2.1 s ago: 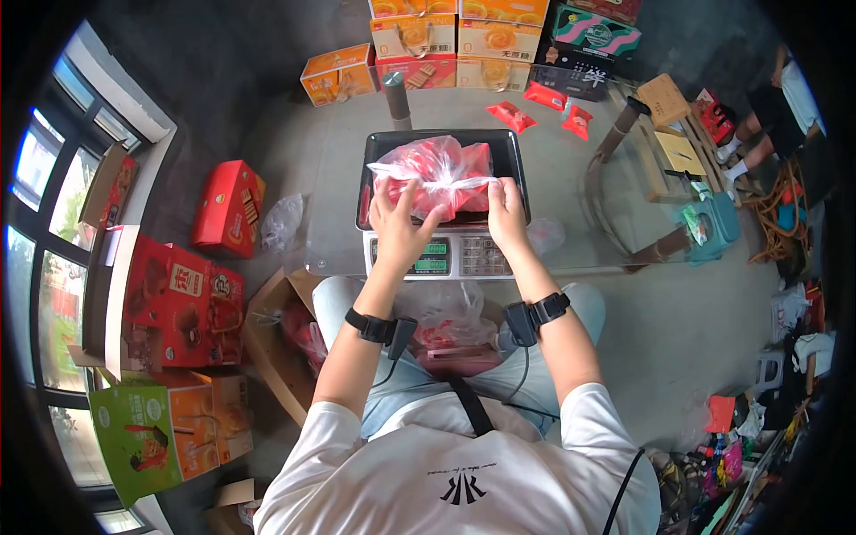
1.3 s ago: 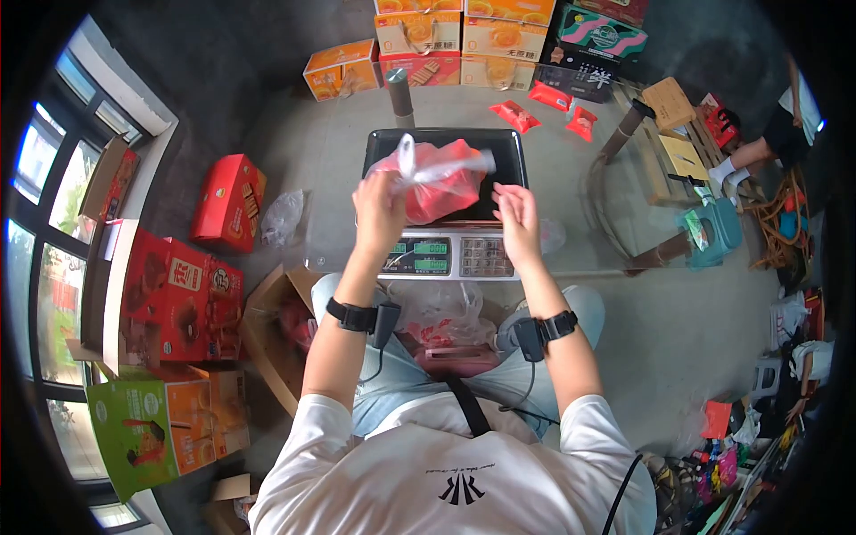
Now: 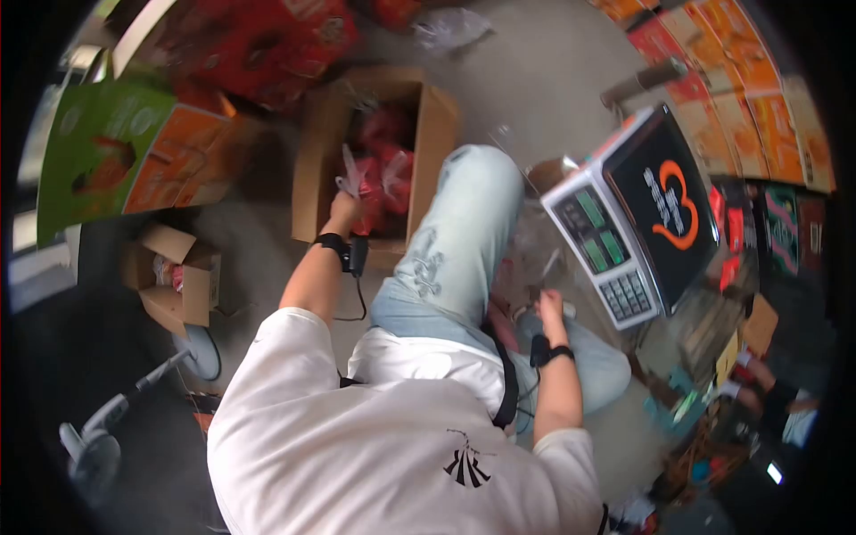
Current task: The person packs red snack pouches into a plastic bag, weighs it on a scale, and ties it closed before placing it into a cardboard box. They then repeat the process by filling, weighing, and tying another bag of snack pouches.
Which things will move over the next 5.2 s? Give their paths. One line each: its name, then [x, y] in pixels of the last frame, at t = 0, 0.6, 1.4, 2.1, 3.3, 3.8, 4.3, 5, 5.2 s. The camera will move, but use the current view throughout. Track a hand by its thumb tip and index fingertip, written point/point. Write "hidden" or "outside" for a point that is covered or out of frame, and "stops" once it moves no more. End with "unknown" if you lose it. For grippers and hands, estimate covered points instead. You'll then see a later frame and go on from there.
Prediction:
clear plastic bag with red print: [515, 284] [503, 264] [550, 321] [591, 387] [758, 331] [752, 293] [720, 230] [756, 284] [759, 318]
red snack pouch: [717, 207] [717, 207] [717, 207] [717, 207] [717, 207] [717, 207] [713, 209] [686, 280] [674, 339]
left hand: [355, 192]/[348, 191] [457, 168]/[455, 164] [553, 276]/[548, 244] [560, 399]/[568, 397] [710, 264]/[704, 245] [694, 199]/[696, 172] [678, 217]/[664, 217] [710, 257]/[700, 248] [709, 272]/[710, 266]
right hand: [539, 289]/[541, 289] [522, 278]/[529, 263] [546, 377]/[548, 369] [587, 395]/[584, 397] [705, 354]/[700, 350] [714, 330]/[710, 324] [717, 235]/[731, 232] [676, 288]/[684, 295] [679, 341]/[682, 342]

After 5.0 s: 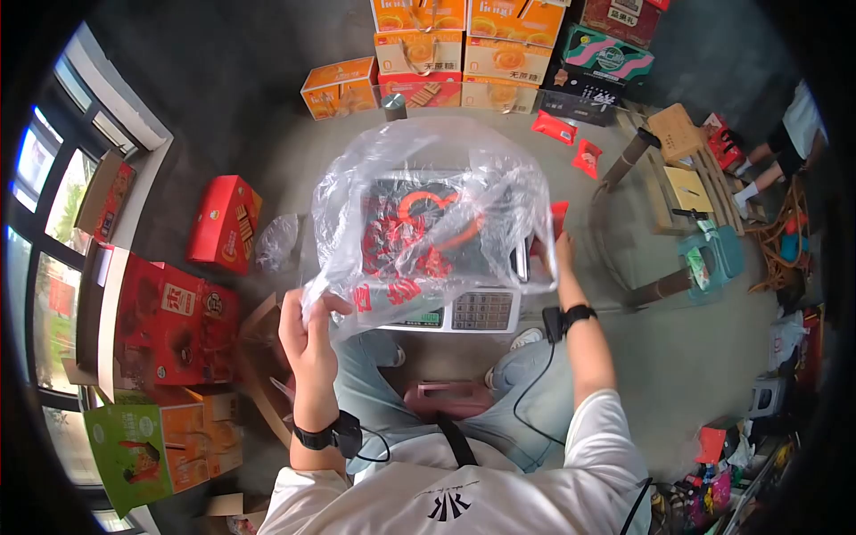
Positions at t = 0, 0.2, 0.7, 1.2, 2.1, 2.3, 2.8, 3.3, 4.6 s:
clear plastic bag with red print: [428, 221] [436, 242] [507, 239] [531, 192] [419, 200] [419, 218] [405, 226] [427, 187] [432, 213]
red snack pouch: [556, 218] [579, 274] [445, 379] [332, 372] [411, 182] [413, 188] [420, 209] stops
red snack pouch: [587, 158] [587, 158] [587, 158] [587, 158] [587, 158] [587, 158] [587, 158] [587, 158] [558, 294]
left hand: [315, 301]/[323, 297] [329, 306]/[329, 301] [371, 297]/[383, 311] [386, 255]/[408, 262] [352, 299]/[378, 301] [312, 309]/[336, 307] [259, 291]/[279, 283] [328, 270]/[340, 276] [329, 321]/[344, 322]
right hand: [540, 242]/[556, 234] [560, 281]/[575, 273] [433, 451]/[423, 350] [352, 409]/[322, 361] [384, 207]/[423, 194] [393, 214]/[435, 189] [495, 298]/[514, 270] [581, 200]/[598, 193] [550, 307]/[561, 293]

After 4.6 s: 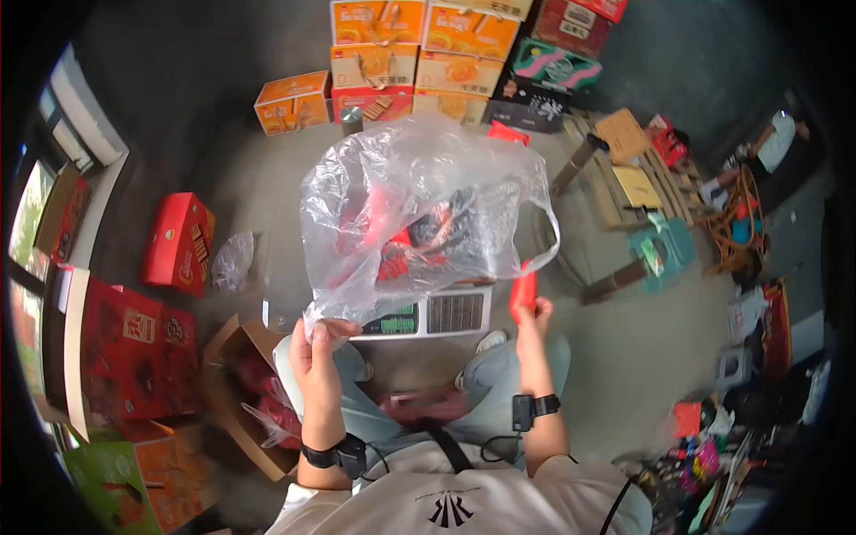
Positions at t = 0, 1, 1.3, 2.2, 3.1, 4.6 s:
clear plastic bag with red print: [417, 214] [432, 243] [422, 235] [411, 199] [403, 210] [419, 259]
red snack pouch: [523, 292] [507, 371] [447, 292] [399, 272] stops
red snack pouch: [508, 134] [508, 134] [508, 134] [508, 134] [498, 144] [545, 391]
left hand: [321, 328]/[335, 329] [330, 346]/[344, 345] [297, 349]/[320, 341] [397, 256]/[399, 245] [411, 287]/[418, 263] [359, 354]/[374, 349]
right hand: [520, 303]/[527, 289] [479, 345]/[499, 337] [460, 279]/[434, 258] [550, 171]/[549, 168] [507, 165]/[514, 151] [575, 341]/[514, 302]

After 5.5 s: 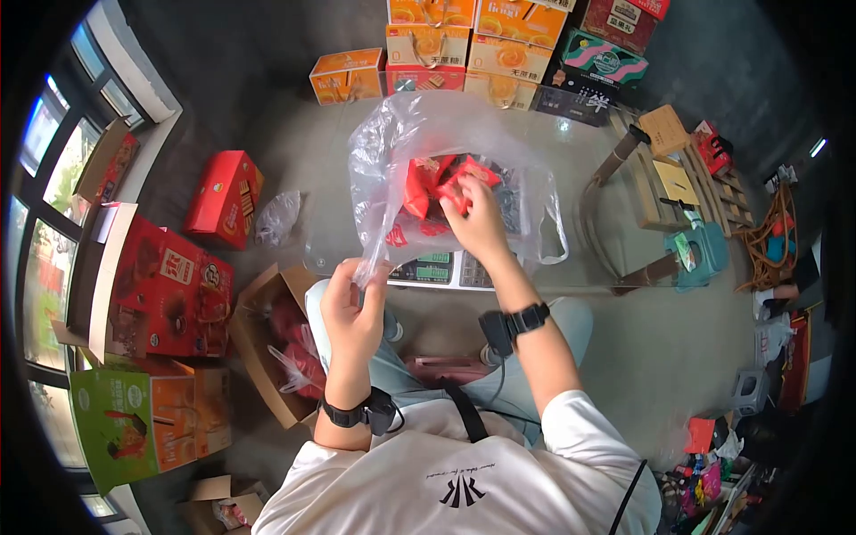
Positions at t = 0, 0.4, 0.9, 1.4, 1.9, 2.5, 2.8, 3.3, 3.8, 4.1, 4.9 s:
clear plastic bag with red print: [441, 181] [437, 174] [431, 159] [422, 208] [423, 203] [422, 208] [421, 211] [429, 206] [434, 202] [429, 203] [427, 201]
left hand: [380, 272]/[378, 265] [329, 231]/[337, 222] [392, 162]/[413, 175] [451, 287]/[447, 279] [434, 273]/[439, 260] [435, 245]/[446, 236] [446, 260]/[446, 248] [439, 276]/[445, 266] [427, 236]/[430, 246] [424, 227]/[428, 234] [425, 223]/[430, 241]
right hand: [446, 203]/[467, 178] [557, 242]/[572, 242] [511, 180]/[500, 163] [448, 240]/[437, 224] [429, 258]/[430, 252] [444, 281]/[443, 253] [456, 263]/[458, 259] [452, 310]/[452, 298] [448, 254]/[448, 241] [445, 273]/[436, 246] [447, 261]/[438, 247]

